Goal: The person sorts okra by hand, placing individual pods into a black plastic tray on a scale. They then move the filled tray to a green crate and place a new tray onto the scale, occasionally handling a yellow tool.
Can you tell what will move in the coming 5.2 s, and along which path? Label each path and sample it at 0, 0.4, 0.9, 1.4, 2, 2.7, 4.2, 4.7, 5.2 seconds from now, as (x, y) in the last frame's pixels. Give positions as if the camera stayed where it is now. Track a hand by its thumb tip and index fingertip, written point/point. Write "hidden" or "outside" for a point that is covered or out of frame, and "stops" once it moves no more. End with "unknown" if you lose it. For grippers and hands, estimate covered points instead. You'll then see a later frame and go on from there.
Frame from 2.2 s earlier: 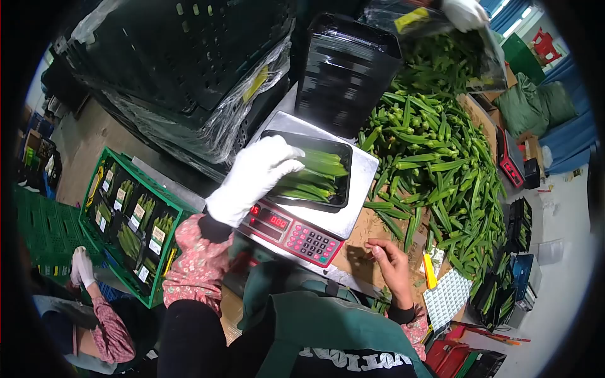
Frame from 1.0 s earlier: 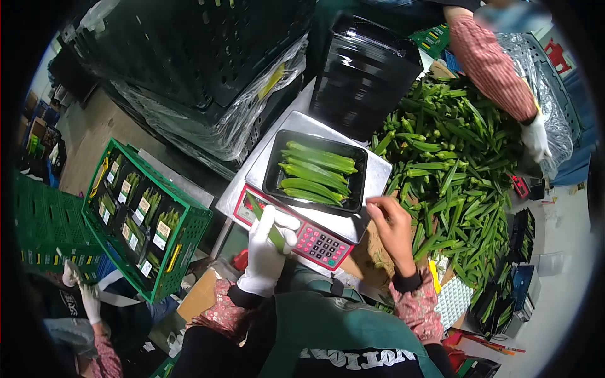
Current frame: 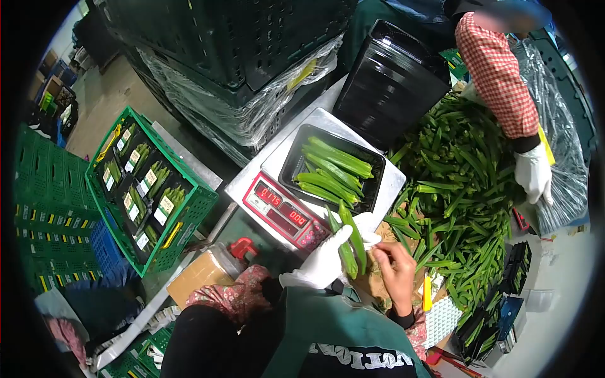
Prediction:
black plastic tray: (332, 170) (332, 170) (333, 172) (435, 279) (489, 335) (498, 319) stops
okra pod: (342, 246) (352, 229) (228, 170) (357, 220) (420, 267) (389, 252) (383, 212) (341, 188) (341, 188)
okra pod: (354, 236) (360, 227) (237, 167) (381, 227) (436, 275) (400, 250) (394, 209) (347, 202) (347, 202)
left hand: (347, 227)/(363, 221) (356, 239)/(367, 230) (256, 169)/(257, 159) (392, 229)/(387, 227) (439, 281)/(437, 282) (407, 243)/(406, 237) (332, 223)/(347, 214) (340, 218)/(354, 210) (407, 268)/(411, 253)
right hand: (375, 252)/(378, 247) (354, 264)/(365, 254) (375, 189)/(377, 196) (429, 297)/(426, 306) (475, 347)/(470, 347) (387, 260)/(410, 241) (385, 230)/(401, 209) (421, 238)/(422, 235) (422, 269)/(426, 271)

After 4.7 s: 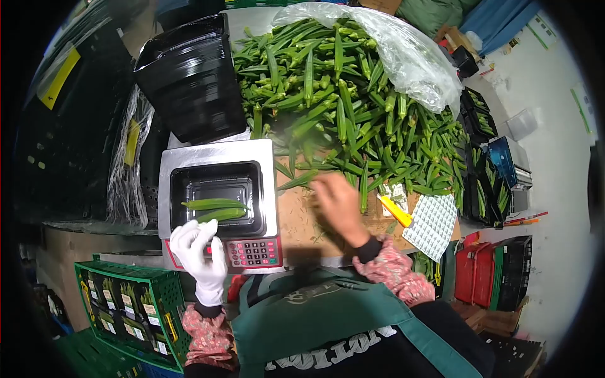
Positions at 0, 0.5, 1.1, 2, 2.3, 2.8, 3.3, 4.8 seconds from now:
bunch of okra pods: hidden hidden (295, 224) (320, 221) (323, 222) (332, 219) (322, 220) (312, 232)
left hand: (215, 238)/(213, 226) (336, 218)/(333, 198) (309, 209)/(321, 215) (330, 210)/(339, 201) (334, 211)/(342, 201) (326, 202)/(348, 200) (325, 204)/(339, 198) (316, 219)/(327, 212)
right hand: (317, 185)/(318, 180) (361, 201)/(367, 199) (356, 180)/(361, 171) (385, 164)/(394, 155) (410, 171)/(400, 173) (369, 203)/(361, 199) (385, 182)/(386, 175) (340, 205)/(349, 194)

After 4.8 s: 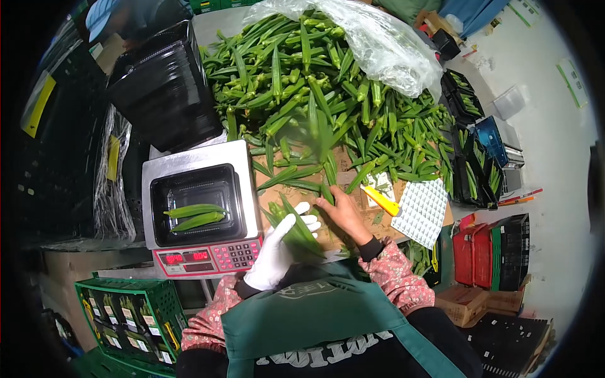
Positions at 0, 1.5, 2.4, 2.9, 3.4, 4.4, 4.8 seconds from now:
bunch of okra pods: (296, 230) (196, 199) stops
slender okra pod: hidden hidden hidden hidden hidden (283, 224) (285, 238)
left hand: (292, 217)/(305, 208) (162, 225)/(187, 208) (163, 255)/(180, 246) (222, 248)/(241, 247) (300, 232)/(305, 215) (294, 223)/(306, 229) (294, 233)/(309, 235)
right hand: (320, 200)/(329, 188) (335, 192)/(333, 179) (187, 220)/(184, 203) (319, 176)/(316, 165) (359, 189)/(366, 182) (337, 182)/(346, 183) (331, 165)/(344, 160)

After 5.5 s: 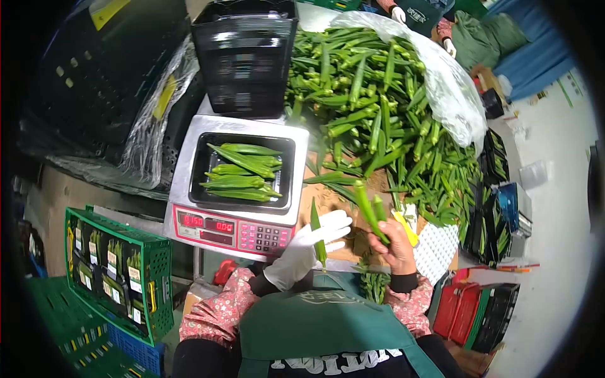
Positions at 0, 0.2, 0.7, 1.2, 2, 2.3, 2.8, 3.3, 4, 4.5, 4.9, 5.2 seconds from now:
slender okra pod: (318, 232) (319, 227) (320, 220) (360, 228) (368, 231) (356, 220) (327, 248) (306, 245) (306, 246) (309, 246) (311, 245) (329, 250)
light green okra pod: (369, 211) (344, 227) (341, 226) (371, 239) (372, 236) (360, 240) (350, 216) (240, 152) stops
short okra pod: (380, 212) (355, 224) (363, 218) (409, 284) (387, 245) (383, 246) (381, 221) (244, 160) (279, 176) (301, 182) hidden hidden
left hand: (329, 225)/(340, 216) (328, 223)/(338, 213) (338, 224)/(339, 217) (373, 230)/(377, 227) (380, 248)/(376, 215) (368, 229)/(369, 209) (338, 233)/(345, 233) (317, 236)/(327, 234) (320, 244)/(324, 249) (315, 239)/(322, 236) (317, 241)/(327, 227) (340, 246)/(349, 249)
right hand: (380, 223)/(370, 228) (357, 235)/(347, 243) (359, 226)/(356, 220) (405, 289)/(407, 279) (379, 253)/(374, 248) (375, 255)/(371, 252) (366, 232)/(368, 226) (269, 165)/(261, 149) (289, 190)/(295, 176) (308, 197)/(312, 182) (312, 181)/(311, 165) (343, 226)/(341, 222)

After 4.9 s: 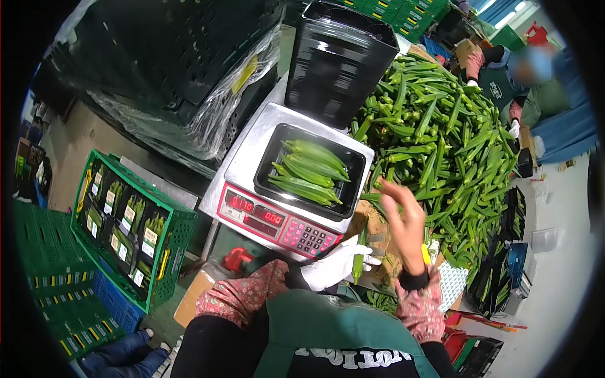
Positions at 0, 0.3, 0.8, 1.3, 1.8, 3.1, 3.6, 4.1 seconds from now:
black plastic tray: (311, 172) (311, 172) (311, 172) (310, 172) (415, 227) (491, 287) stops
bunch of okra pods: (306, 174) (306, 174) (306, 174) (309, 172) (423, 229) (495, 285) (502, 285) (502, 285)
slender okra pod: (359, 255) (369, 264) (395, 233) hidden hidden hidden hidden hidden
light green okra pod: (315, 153) (315, 153) (315, 153) (322, 158) (432, 219) hidden hidden hidden
left hand: (367, 252)/(377, 243) (381, 261)/(386, 266) (369, 270)/(371, 248) (261, 168)/(261, 160) (389, 206)/(388, 204) (414, 243)/(412, 248) (393, 32)/(396, 13) (322, 19)/(319, 20)
right hand: (382, 199)/(384, 185) (387, 244)/(385, 240) (417, 223)/(413, 223) (353, 194)/(358, 195) (436, 255)/(438, 264) (491, 305)/(486, 306) (466, 302)/(462, 299) (448, 307)/(443, 305)

